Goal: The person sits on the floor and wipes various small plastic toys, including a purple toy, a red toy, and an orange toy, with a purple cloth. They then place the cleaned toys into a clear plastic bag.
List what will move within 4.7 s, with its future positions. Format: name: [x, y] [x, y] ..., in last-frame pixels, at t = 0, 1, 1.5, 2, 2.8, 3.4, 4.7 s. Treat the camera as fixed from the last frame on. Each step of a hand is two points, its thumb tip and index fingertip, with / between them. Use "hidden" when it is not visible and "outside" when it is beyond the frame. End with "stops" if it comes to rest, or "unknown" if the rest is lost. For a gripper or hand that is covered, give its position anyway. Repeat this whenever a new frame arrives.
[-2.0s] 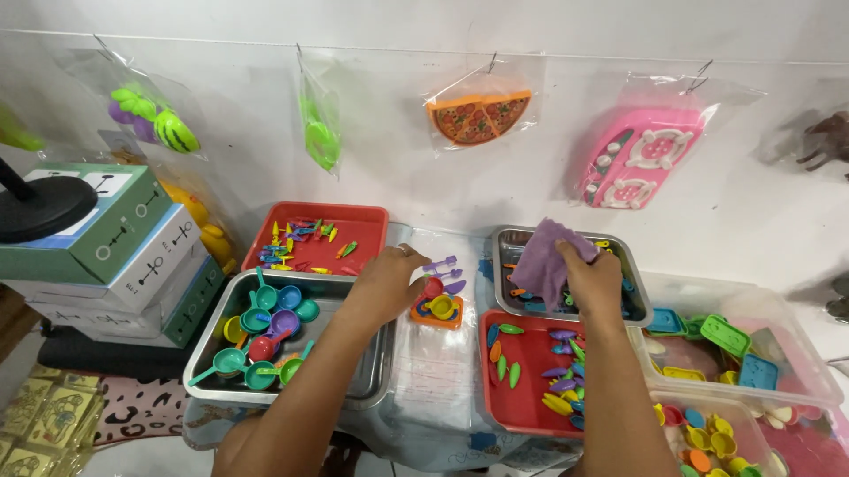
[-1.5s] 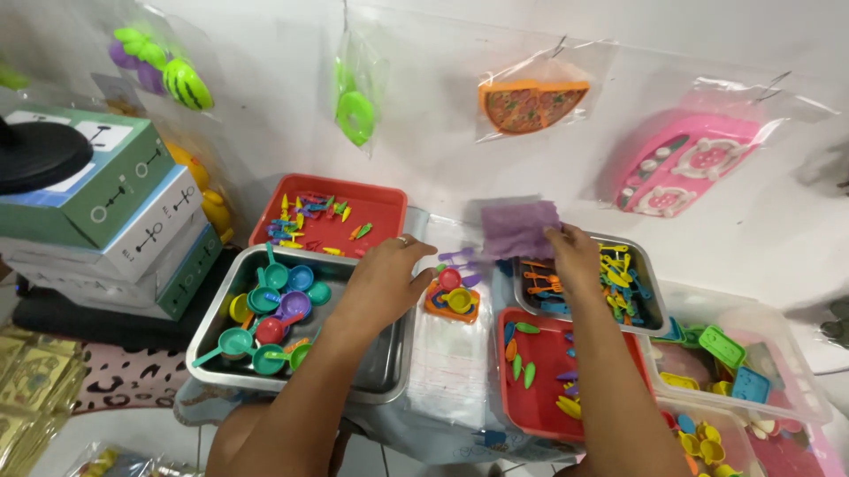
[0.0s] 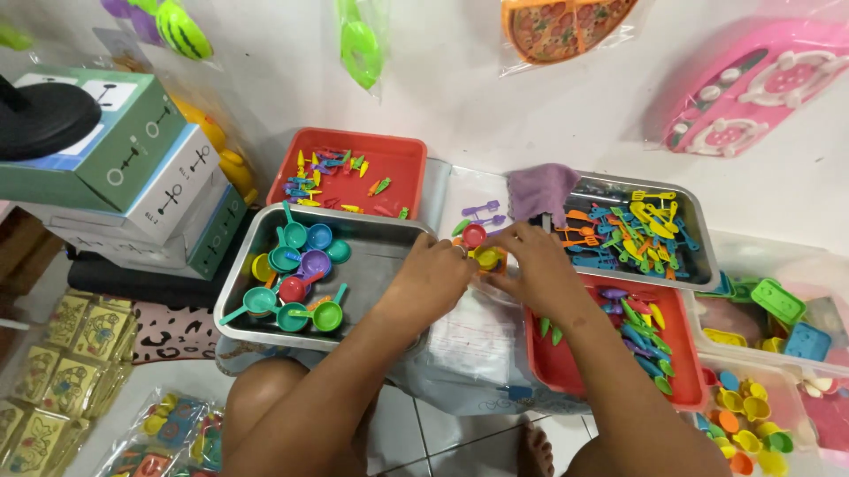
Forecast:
clear plastic bag: [474, 311] [482, 234] [517, 224] [512, 220] [474, 214] [441, 222] [479, 272]
orange toy stove: [488, 264] [488, 264] [488, 264] [488, 264] [488, 264] [468, 253] [518, 235]
left hand: [460, 285]/[464, 273] [478, 202]/[475, 193] [509, 226]/[506, 213] [490, 206]/[490, 200] [450, 175]/[455, 181] [415, 167]/[423, 169] [512, 243]/[515, 229]
right hand: [486, 280]/[482, 251] [517, 262]/[515, 216] [563, 231]/[643, 181] [533, 257]/[596, 203] [522, 224]/[556, 178] [483, 267]/[506, 212] [528, 243]/[551, 207]

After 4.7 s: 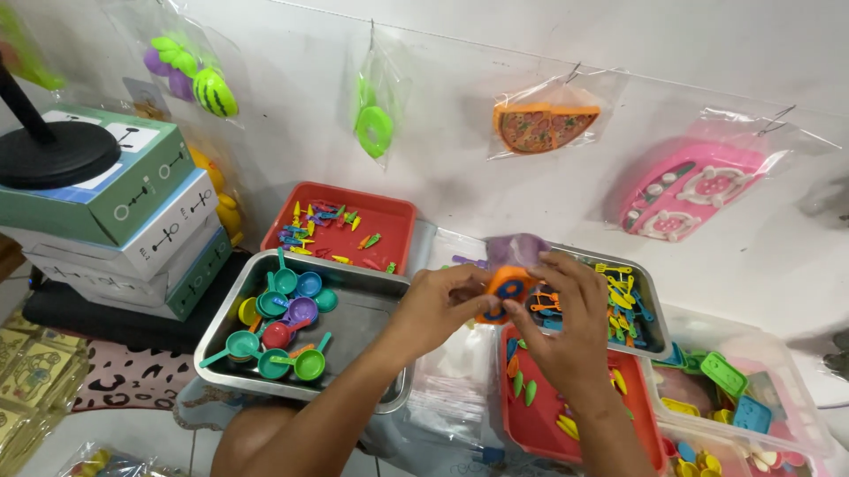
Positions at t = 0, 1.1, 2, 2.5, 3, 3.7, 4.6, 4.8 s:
clear plastic bag: [464, 325] [498, 309] [484, 330] [486, 328] [497, 325] [502, 330] [496, 327] [491, 327]
orange toy stove: [504, 293] [628, 278] [574, 278] [628, 250] [569, 275] [545, 276] stops
left hand: [495, 300]/[498, 287] [498, 289]/[506, 290] [521, 319]/[528, 304] [505, 310]/[515, 314] [502, 316]/[511, 305] [512, 324]/[518, 310] [507, 314]/[512, 297] [503, 306]/[503, 281]
right hand: [510, 301]/[531, 271] [642, 300]/[644, 286] [610, 288]/[589, 279] [650, 281]/[628, 269] [585, 294]/[592, 270] [560, 292]/[562, 270] [549, 295]/[553, 258] [554, 293]/[560, 259]

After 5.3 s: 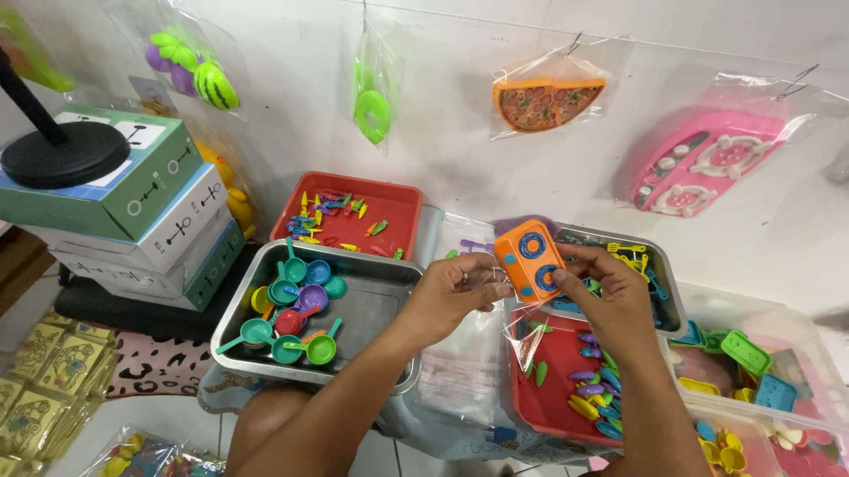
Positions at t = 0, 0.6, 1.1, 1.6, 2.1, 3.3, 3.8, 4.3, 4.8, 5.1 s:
clear plastic bag: [511, 315] [508, 319] [508, 324] [497, 310] [495, 302] [495, 283] [488, 281] [532, 244] [547, 257] [532, 243]
orange toy stove: [531, 261] [526, 265] [523, 274] [519, 282] [511, 281] [490, 303] [476, 313] [515, 291] [517, 297] [516, 290]
left hand: [511, 289]/[511, 268] [493, 262]/[506, 268] [505, 270]/[513, 265] [504, 279]/[512, 259] [513, 299]/[516, 255] [496, 262]/[500, 254] [486, 257]/[502, 257] [496, 300]/[502, 279] [500, 291]/[504, 279] [501, 283]/[508, 272]
right hand: [555, 276]/[557, 245] [552, 276]/[552, 248] [546, 280]/[546, 256] [541, 281]/[532, 262] [534, 283]/[527, 269] [507, 298]/[501, 283] [505, 303]/[555, 256] [552, 276]/[550, 269] [549, 287]/[550, 287] [557, 262]/[553, 255]

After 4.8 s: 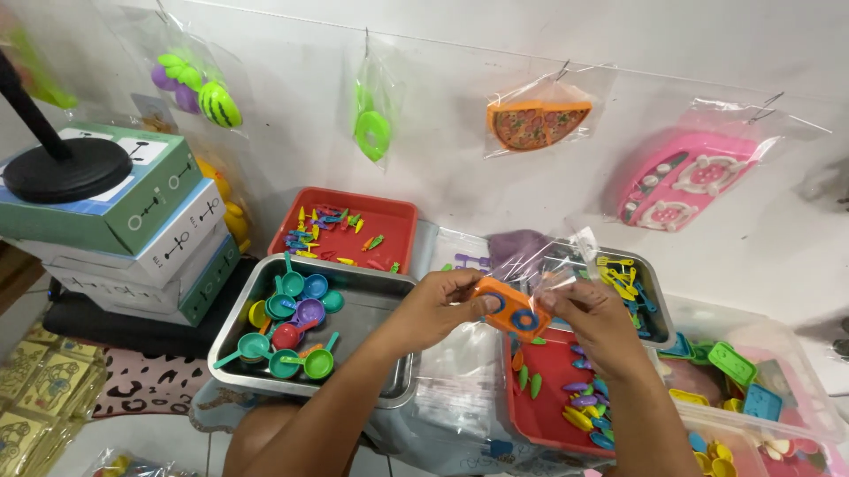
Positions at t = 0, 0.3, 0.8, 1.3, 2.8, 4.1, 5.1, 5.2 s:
clear plastic bag: [539, 269] [524, 255] [526, 261] [518, 255] [533, 239] [512, 266] [486, 299] [485, 296]
orange toy stove: [511, 307] [510, 301] [511, 309] [504, 304] [495, 301] [485, 321] [466, 335] [468, 341]
left hand: [494, 302]/[497, 290] [494, 294]/[502, 283] [497, 293]/[505, 276] [488, 288]/[495, 276] [489, 287]/[494, 268] [491, 297]/[494, 276] [490, 295]/[490, 277] [491, 294]/[496, 284]
right hand: [541, 297]/[542, 298] [548, 274]/[544, 267] [550, 284]/[549, 281] [525, 297]/[527, 286] [535, 289]/[531, 284] [508, 314]/[509, 305] [487, 332]/[484, 298] [493, 321]/[492, 286]

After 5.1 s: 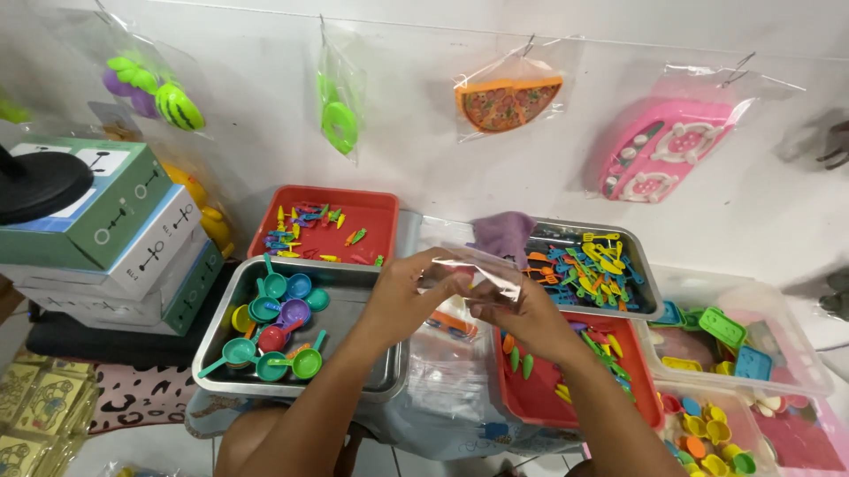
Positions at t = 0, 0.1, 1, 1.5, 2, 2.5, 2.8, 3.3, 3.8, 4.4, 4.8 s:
clear plastic bag: [468, 285] [467, 282] [472, 290] [435, 264] [460, 269] [477, 282] [461, 278] [446, 268] [431, 261] stops
orange toy stove: [451, 322] [452, 328] [466, 332] [456, 317] [485, 318] [472, 311] [456, 322] [437, 312] [414, 308] stops
purple toy utensil set: [458, 249] [458, 249] [458, 249] [458, 249] [458, 249] [458, 249] [458, 249] hidden hidden [485, 267] [495, 280]
small blue toy cup: hidden hidden hidden [717, 410] [712, 403] [562, 295] hidden hidden hidden hidden hidden
left hand: [471, 281]/[470, 263] [471, 279]/[476, 269] [461, 270]/[467, 258] [395, 238]/[402, 230] [425, 234]/[427, 230] [451, 258]/[456, 246] [442, 255]/[450, 242] [437, 244]/[445, 231] [429, 241]/[437, 225] [423, 232]/[430, 215] [427, 232]/[433, 217]
right hand: [473, 317]/[468, 284] [478, 306]/[475, 271] [490, 333]/[492, 259] [738, 404]/[741, 396] [706, 406]/[713, 402] [536, 292]/[532, 277] [466, 262]/[475, 257] [450, 226]/[447, 226] [454, 249]/[467, 240] [503, 258]/[496, 236] [499, 262]/[489, 255]

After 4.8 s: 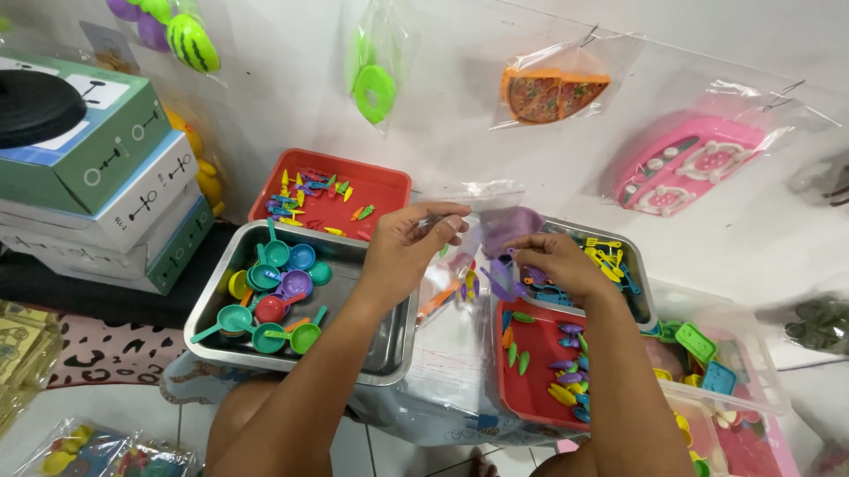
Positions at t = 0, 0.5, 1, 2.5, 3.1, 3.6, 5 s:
clear plastic bag: [460, 252] [456, 253] [473, 285] [470, 279] [475, 281] [472, 277] [487, 289]
orange toy stove: [439, 299] [439, 298] [450, 318] [447, 327] [463, 328] [459, 313] [486, 309]
purple toy utensil set: [504, 276] [525, 268] [547, 221] [507, 248] [509, 249] [500, 244] [506, 261]
left hand: [460, 222]/[467, 207] [458, 218]/[466, 202] [499, 270]/[495, 251] [499, 254]/[500, 236] [495, 254]/[497, 238] [502, 274]/[500, 219] [495, 294]/[498, 288]
right hand: [514, 259]/[503, 250] [563, 264]/[564, 241] [591, 233]/[611, 219] [529, 247]/[530, 220] [544, 259]/[560, 227] [516, 265]/[520, 251] [522, 260]/[525, 235]

